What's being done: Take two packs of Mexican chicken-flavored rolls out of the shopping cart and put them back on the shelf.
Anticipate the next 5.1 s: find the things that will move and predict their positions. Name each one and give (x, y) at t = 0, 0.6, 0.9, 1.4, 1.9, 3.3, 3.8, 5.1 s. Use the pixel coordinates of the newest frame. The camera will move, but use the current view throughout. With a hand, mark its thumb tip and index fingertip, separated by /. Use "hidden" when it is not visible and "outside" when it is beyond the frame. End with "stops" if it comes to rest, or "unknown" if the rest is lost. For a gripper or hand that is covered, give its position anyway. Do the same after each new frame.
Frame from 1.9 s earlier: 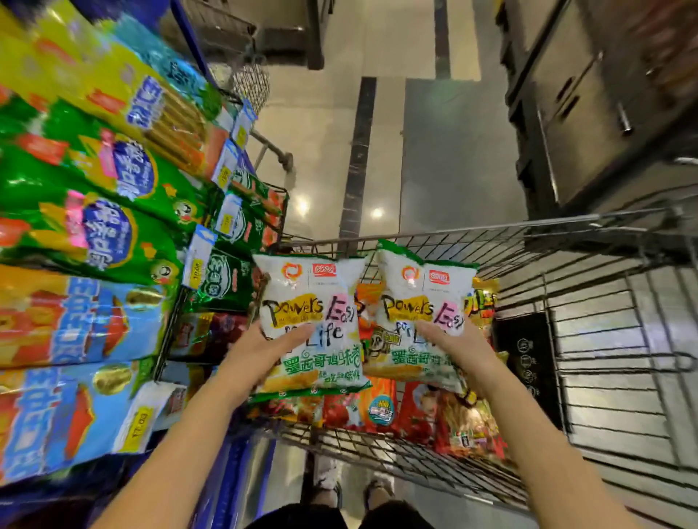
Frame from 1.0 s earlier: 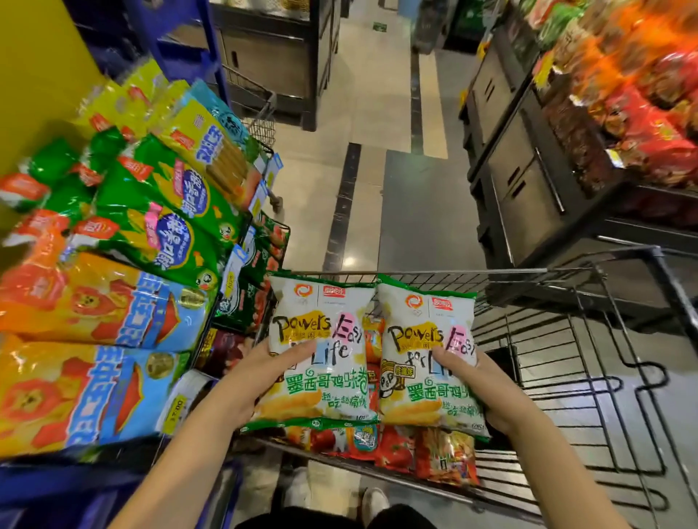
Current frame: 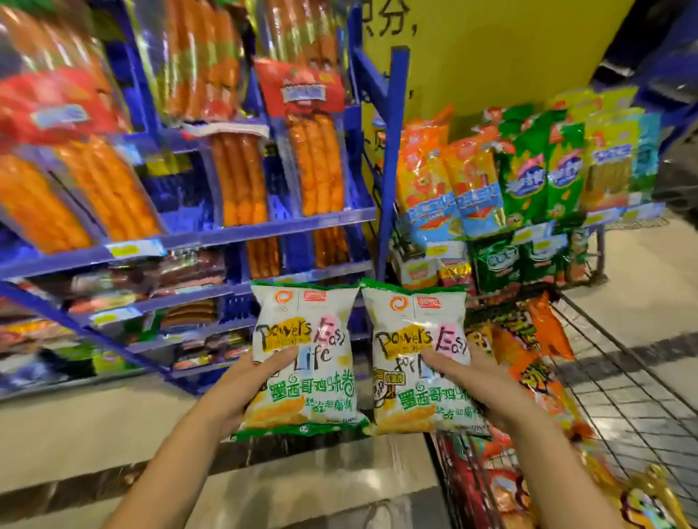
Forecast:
white and green chicken roll snack bag: (304, 359) outside outside outside hidden outside outside hidden
white and green chicken roll snack bag: (420, 359) outside outside outside outside outside outside hidden
left hand: (303, 351)/(298, 337) outside outside unknown
right hand: (424, 352)/(436, 324) outside outside outside outside outside outside unknown

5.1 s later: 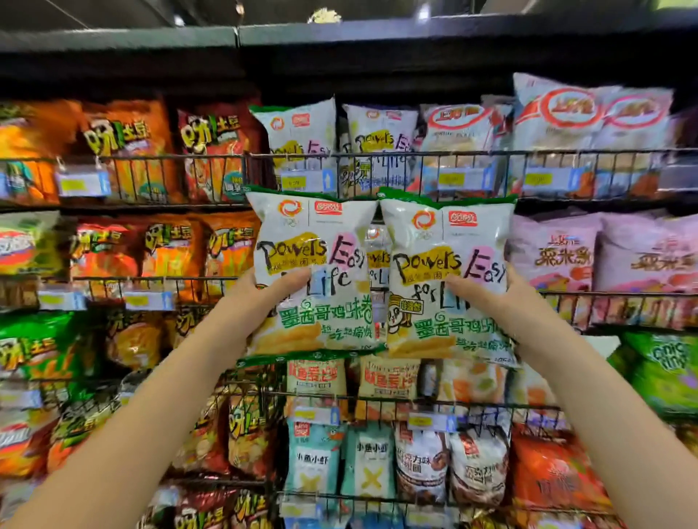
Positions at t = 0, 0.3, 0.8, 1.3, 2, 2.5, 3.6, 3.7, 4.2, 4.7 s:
white and green chicken roll snack bag: (312, 275) (307, 223) (302, 185) (304, 177) (300, 164) (300, 162) (313, 169) (311, 164) (321, 103) (322, 70)
white and green chicken roll snack bag: (447, 277) (450, 218) (416, 180) (403, 162) (401, 54) (394, 109) (394, 145) stops
left hand: (310, 263)/(297, 262) (315, 213)/(308, 208) (283, 167)/(279, 169) (278, 161)/(282, 156) (277, 152)/(282, 145) (282, 151)/(284, 145) (299, 160)/(302, 157) (304, 155)/(304, 151) (302, 106)/(304, 102) (278, 98)/(267, 78)
right hand: (445, 279)/(458, 254) (452, 212)/(474, 204) (405, 164)/(434, 153) (384, 145)/(422, 135) (378, 62)/(400, 54) (383, 115)/(393, 103) (378, 140)/(401, 138) (383, 144)/(414, 135) (320, 112)/(340, 94) (310, 89)/(338, 66)

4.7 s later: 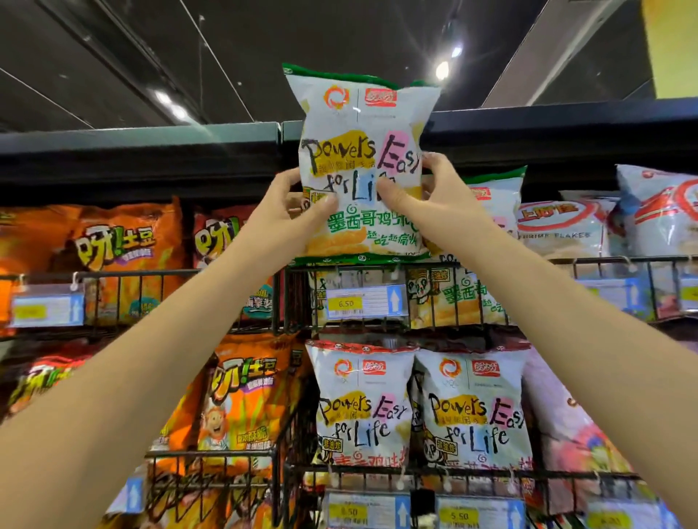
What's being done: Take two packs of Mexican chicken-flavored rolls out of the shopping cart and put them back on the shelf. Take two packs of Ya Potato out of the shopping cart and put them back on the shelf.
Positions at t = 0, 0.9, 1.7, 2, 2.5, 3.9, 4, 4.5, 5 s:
white and green chicken roll snack bag: (360, 169) (361, 227) (355, 251) (361, 253) (361, 253) hidden hidden hidden hidden
left hand: (337, 195)/(318, 173) (332, 231)/(303, 185) (336, 252)/(311, 219) (367, 306)/(347, 260) outside unknown
right hand: (380, 183)/(409, 157) (365, 239)/(388, 243) (364, 256)/(398, 246) (407, 316)/(420, 262) outside unknown

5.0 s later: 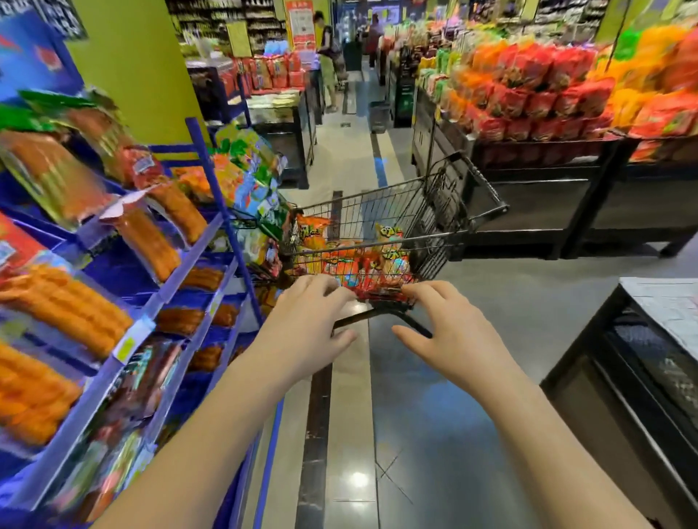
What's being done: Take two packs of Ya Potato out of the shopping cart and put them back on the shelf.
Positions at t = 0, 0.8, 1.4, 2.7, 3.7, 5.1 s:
gold Ya Potato snack bag: (395, 266) (395, 266) (395, 266) (394, 270) (370, 248) (349, 230)
left hand: (360, 326)/(357, 289) (363, 220)/(361, 206) (375, 210)/(374, 204) (393, 266)/(382, 269) (373, 234)/(360, 253) (350, 216)/(336, 228)
right hand: (395, 325)/(404, 283) (380, 221)/(386, 207) (388, 207)/(394, 199) (401, 232)/(404, 228) (396, 230)/(400, 229) (382, 220)/(394, 231)

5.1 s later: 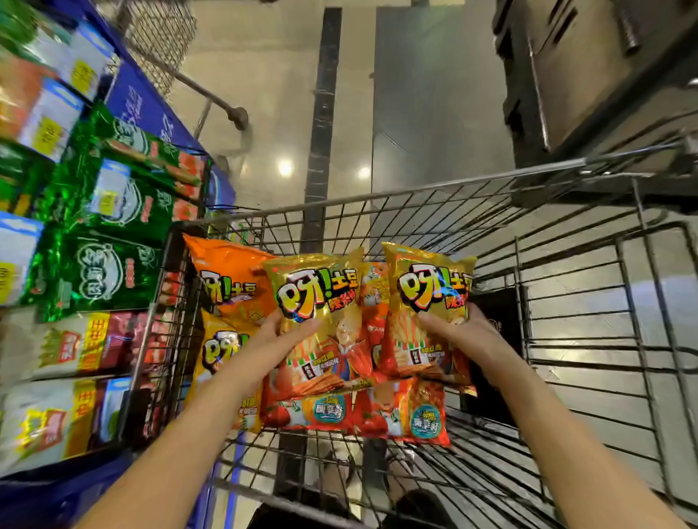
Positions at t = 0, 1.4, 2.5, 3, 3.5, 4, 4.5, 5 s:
gold Ya Potato snack bag: (321, 323) outside hidden hidden hidden hidden hidden hidden
gold Ya Potato snack bag: (428, 313) (357, 516) hidden hidden hidden hidden hidden hidden
left hand: (320, 309)/(289, 299) outside unknown
right hand: (416, 316)/(443, 306) outside/(343, 391) unknown

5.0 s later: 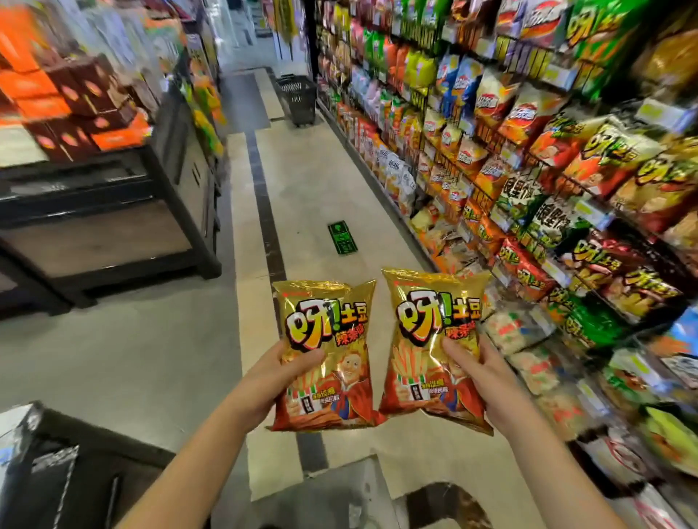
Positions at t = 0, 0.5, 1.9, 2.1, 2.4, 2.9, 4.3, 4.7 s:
gold Ya Potato snack bag: (325, 354) (376, 238) (582, 164) (588, 158) (590, 158) (587, 182) (599, 171) (616, 163)
gold Ya Potato snack bag: (435, 347) (446, 247) (651, 157) (660, 171) outside outside outside outside
left hand: (326, 355)/(319, 342) (375, 237)/(375, 231) (581, 162)/(586, 161) (591, 155)/(590, 156) (591, 153)/(593, 157) (586, 173)/(579, 175) (601, 162)/(600, 170) (613, 159)/(615, 159)
right hand: (443, 344)/(448, 325) (458, 259)/(473, 260) (661, 181)/(678, 210) (669, 199)/outside outside outside (692, 230)/outside (678, 204)/(692, 212)

